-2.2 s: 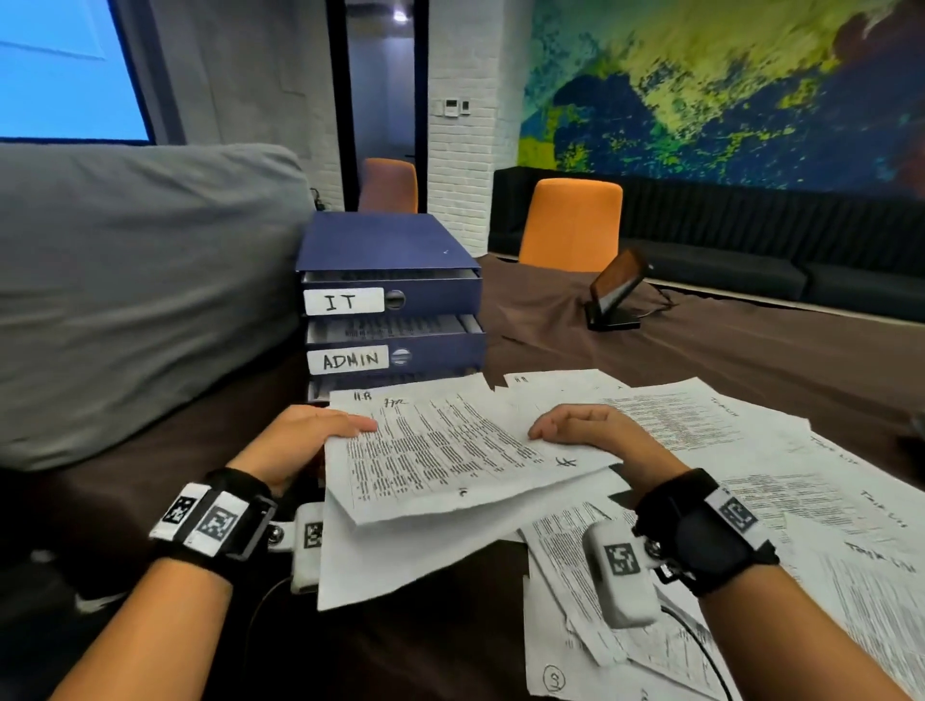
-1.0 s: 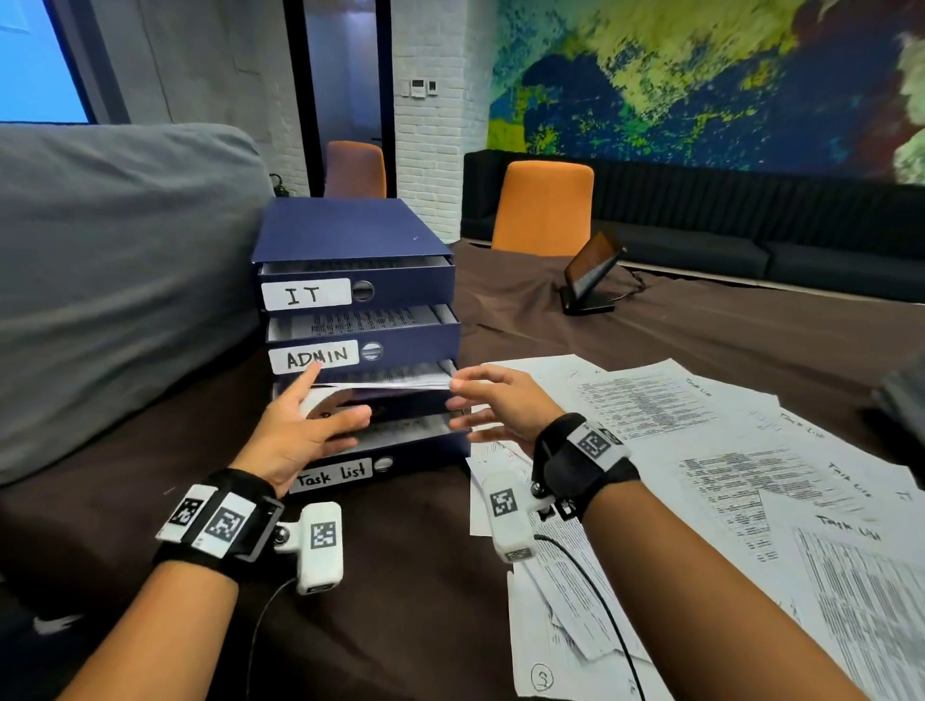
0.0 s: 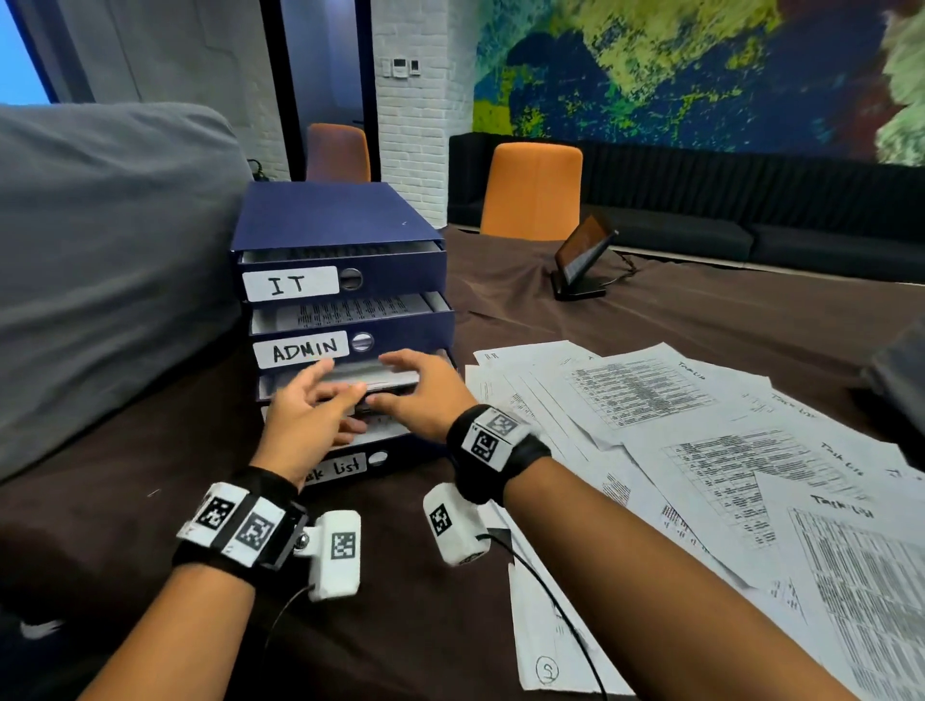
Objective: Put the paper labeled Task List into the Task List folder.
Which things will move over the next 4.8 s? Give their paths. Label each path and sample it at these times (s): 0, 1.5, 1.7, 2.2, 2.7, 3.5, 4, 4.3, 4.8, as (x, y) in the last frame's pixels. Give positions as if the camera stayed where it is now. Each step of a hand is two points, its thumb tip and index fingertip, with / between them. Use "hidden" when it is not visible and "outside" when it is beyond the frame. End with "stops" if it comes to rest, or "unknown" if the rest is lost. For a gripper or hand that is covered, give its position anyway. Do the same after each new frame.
first bunch of HR papers: (354, 377) (427, 371) stops
bunch of Task List papers: (749, 470) (789, 467) (767, 483) (739, 524) (742, 539) (722, 511) (719, 515) (718, 508) (710, 504)
left hand: (360, 380)/(339, 357) (571, 415)/(583, 460) (561, 414)/(577, 465) (587, 499)/(590, 484) (633, 541)/(611, 530) (598, 522)/(604, 513) (615, 518)/(603, 505) (613, 516)/(601, 500) (582, 495)/(583, 488)
right hand: (366, 403)/(377, 363) (718, 530)/(708, 511) (716, 571)/(694, 541) (693, 549)/(698, 569) (753, 570)/(792, 554) (701, 471)/(698, 492) (760, 573)/(845, 539) (789, 540)/(802, 543) (780, 534)/(779, 540)

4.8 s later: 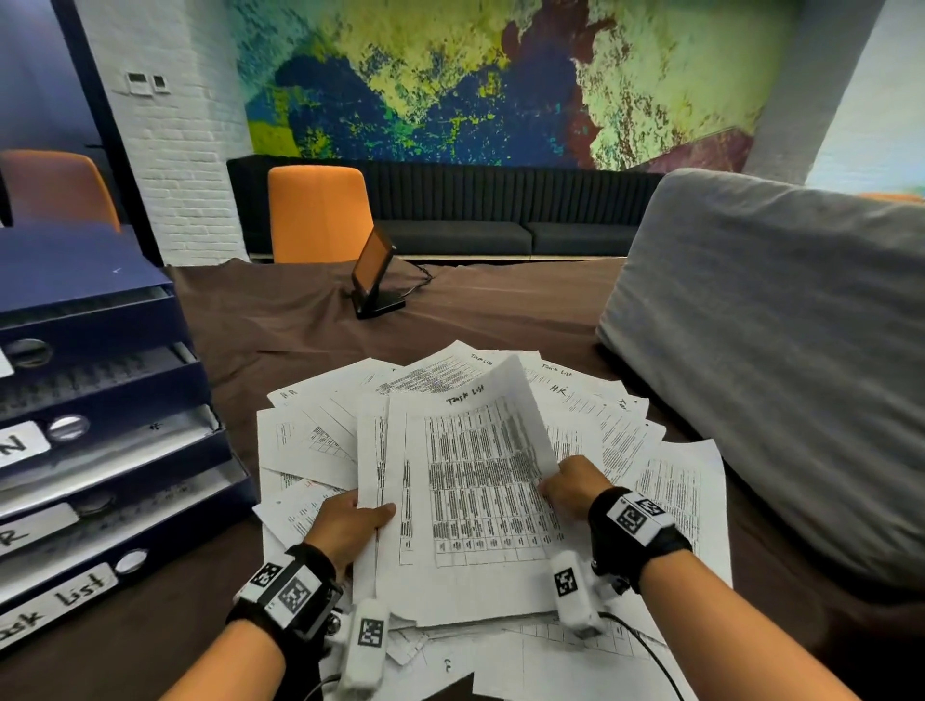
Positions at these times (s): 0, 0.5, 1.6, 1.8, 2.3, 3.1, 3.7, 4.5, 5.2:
bunch of Task List papers: (465, 486) (460, 486) (348, 430) (305, 422) (350, 457) (405, 488) (374, 508) (398, 524) (338, 514)
left hand: (388, 511)/(390, 503) (369, 506)/(367, 489) (287, 498)/(298, 497) (285, 507)/(298, 506) (278, 515)/(295, 503) (339, 528)/(334, 507) (336, 525)/(335, 496) (341, 529)/(349, 507) (266, 534)/(286, 525)
right hand: (546, 483)/(549, 488) (555, 488)/(555, 487) (470, 452)/(487, 440) (426, 454)/(437, 434) (424, 443)/(430, 437) (498, 429)/(482, 429) (450, 524)/(460, 524) (452, 483)/(447, 472) (407, 453)/(417, 422)

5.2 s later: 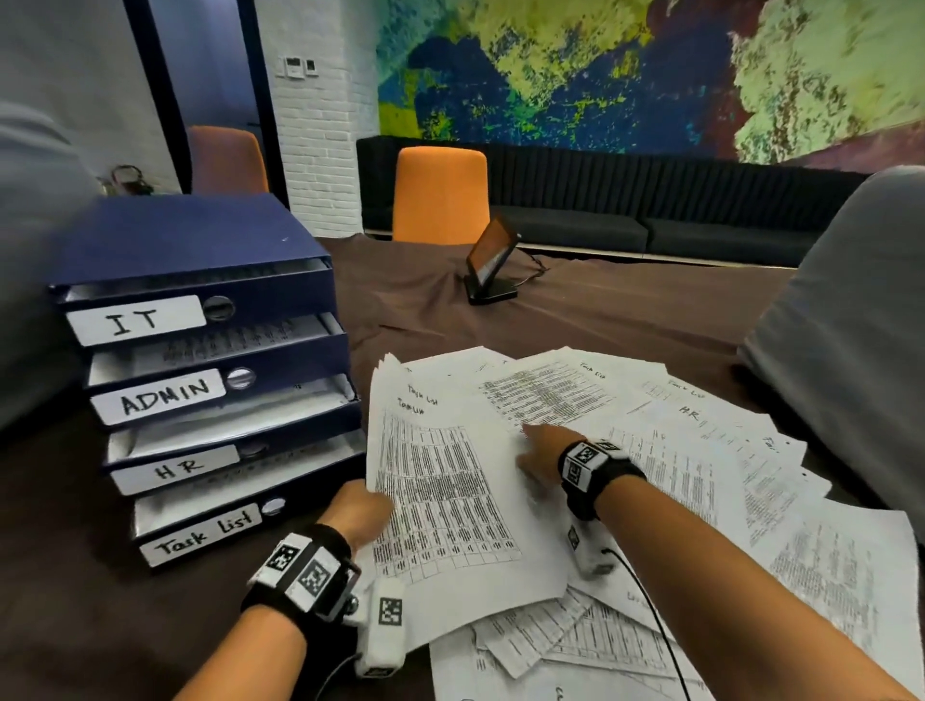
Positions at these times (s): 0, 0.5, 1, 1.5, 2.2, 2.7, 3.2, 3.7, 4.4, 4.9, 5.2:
bunch of Task List papers: (448, 502) (446, 503) (464, 506) (507, 512) (495, 392) (553, 381) (565, 340) (564, 399) (463, 477) (446, 495) (444, 492)
left hand: (382, 506)/(399, 501) (381, 507)/(394, 502) (406, 512)/(415, 508) (431, 437)/(440, 457) (441, 432)/(444, 413) (511, 382)/(499, 360) (501, 306)/(500, 287) (510, 384)/(505, 373) (395, 480)/(420, 472) (382, 498)/(397, 496) (379, 485)/(393, 487)
right hand: (519, 453)/(530, 421) (499, 460)/(545, 462) (583, 405)/(578, 413) (585, 500)/(595, 537) (569, 450)/(572, 427) (628, 409)/(624, 381) (651, 350)/(637, 314) (640, 446)/(614, 430) (587, 490)/(588, 498) (540, 461)/(534, 438) (502, 469)/(539, 442)

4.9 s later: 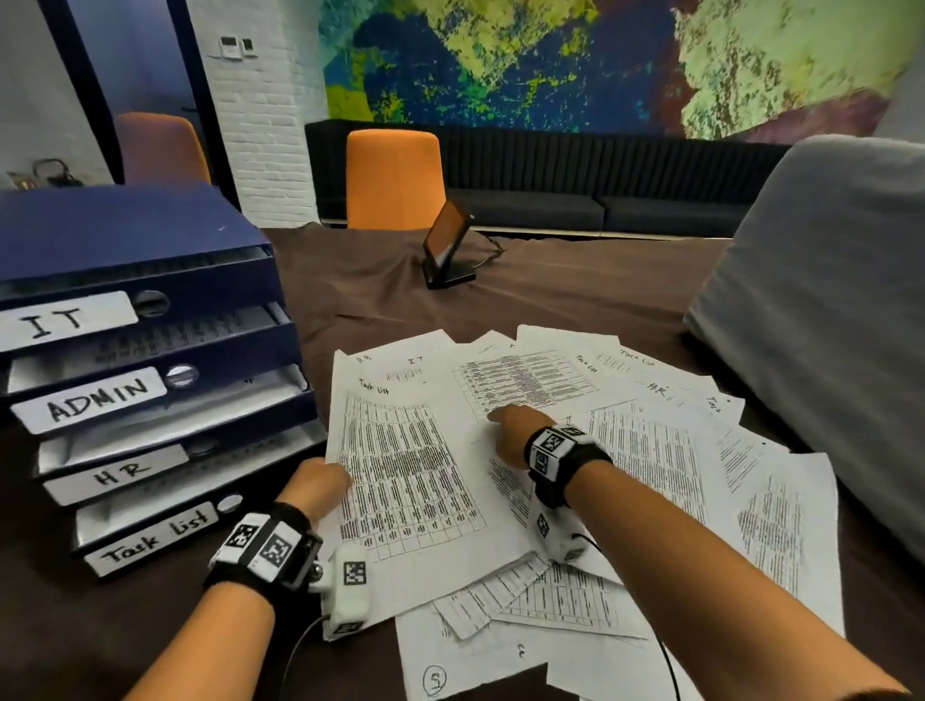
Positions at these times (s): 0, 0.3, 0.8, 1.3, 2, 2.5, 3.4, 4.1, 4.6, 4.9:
bunch of Task List papers: (409, 477) (406, 474) (405, 473) (405, 476) (463, 500) (455, 494) (488, 392) (518, 370) (401, 369) (316, 377)
left hand: (344, 485)/(359, 483) (339, 473)/(355, 474) (340, 477)/(358, 477) (344, 474)/(363, 471) (402, 482)/(405, 479) (386, 418)/(411, 434) (442, 369)/(433, 353) (468, 394)/(466, 400) (325, 387)/(287, 323) (165, 395)/(212, 380)
right hand: (499, 437)/(493, 415) (463, 447)/(499, 419) (462, 443)/(506, 433) (477, 436)/(506, 432) (531, 446)/(526, 443) (539, 501)/(527, 499) (553, 428)/(544, 388) (571, 441)/(561, 432) (506, 387)/(500, 335) (420, 345)/(409, 340)

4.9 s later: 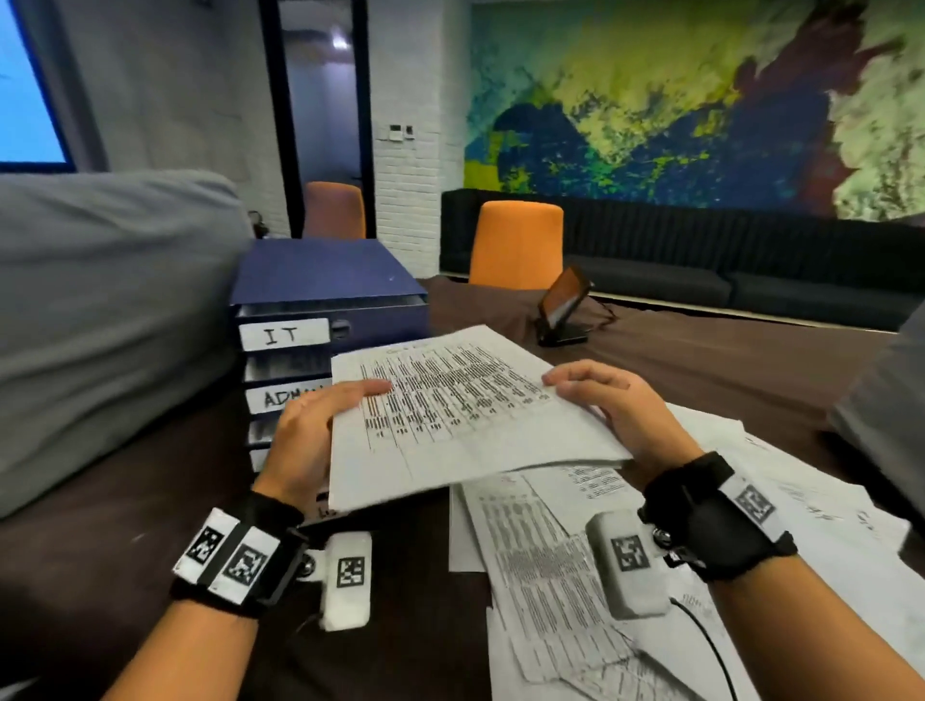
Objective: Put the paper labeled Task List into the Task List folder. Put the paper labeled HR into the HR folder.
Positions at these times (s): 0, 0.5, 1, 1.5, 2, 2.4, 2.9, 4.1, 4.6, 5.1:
bunch of Task List papers: (462, 405) (448, 449) (475, 461) (488, 499) (397, 525) (352, 495) (388, 469) stops
second bunch of HR papers: (762, 586) (762, 586) (762, 586) (762, 586) (762, 586) (762, 586) (762, 586) (773, 604) (765, 598) (734, 603)
left hand: (355, 399)/(386, 393) (373, 451)/(399, 441) (397, 490)/(417, 466) (417, 547)/(437, 516) (310, 537)/(332, 519) (262, 467)/(277, 493) (378, 475)/(383, 480) (688, 559)/(652, 542) (651, 562)/(596, 540) (634, 532)/(629, 551)
right hand: (552, 392)/(545, 386) (540, 396)/(538, 397) (560, 405)/(560, 406) (571, 404)/(566, 423) (494, 476)/(482, 482) (452, 455)/(445, 467) (443, 474)/(446, 482) (831, 654)/(913, 645) (881, 660)/(864, 644) (831, 663)/(813, 634)

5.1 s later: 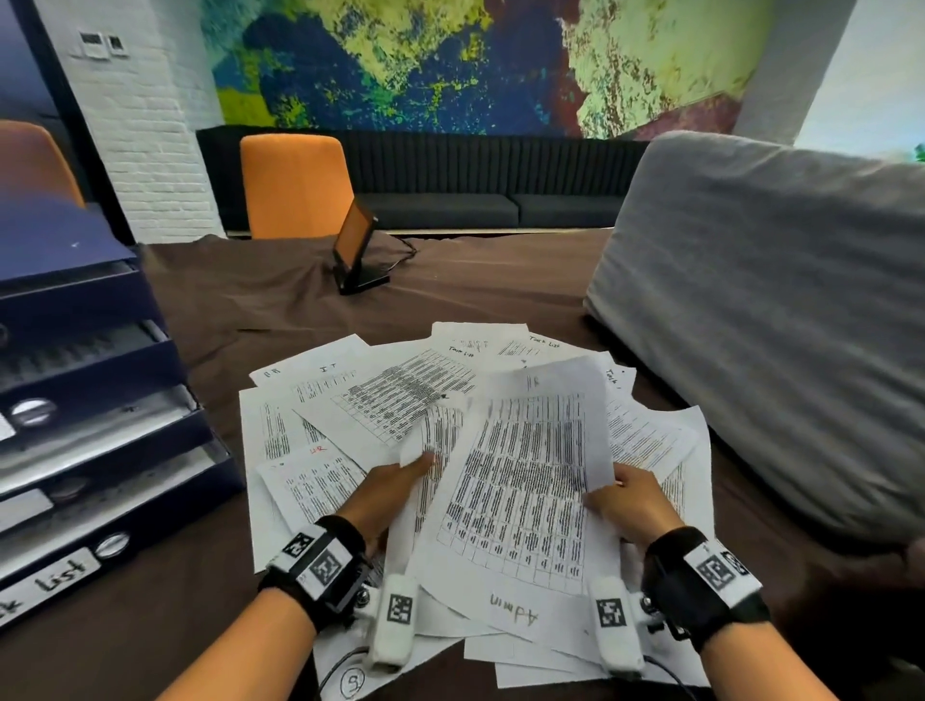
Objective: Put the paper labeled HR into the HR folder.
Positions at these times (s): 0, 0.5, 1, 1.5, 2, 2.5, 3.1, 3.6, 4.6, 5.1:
second bunch of HR papers: (513, 489) (528, 483) (503, 472) (416, 467) (378, 448) (372, 450) (385, 461) (410, 466) (369, 437) (414, 427)
left hand: (438, 456)/(440, 474) (458, 483)/(452, 457) (427, 489)/(436, 457) (355, 479)/(363, 457) (328, 460)/(337, 446) (331, 453)/(317, 399) (332, 461)/(295, 399) (354, 467)/(354, 448) (331, 446)/(324, 436) (349, 419)/(347, 417)
right hand: (594, 498)/(580, 482) (597, 502)/(590, 494) (567, 484)/(573, 468) (512, 472)/(521, 466) (517, 486)/(533, 467) (521, 442)/(524, 447) (434, 490)/(442, 458) (471, 448)/(466, 438) (456, 406)/(469, 421) (482, 428)/(479, 418)

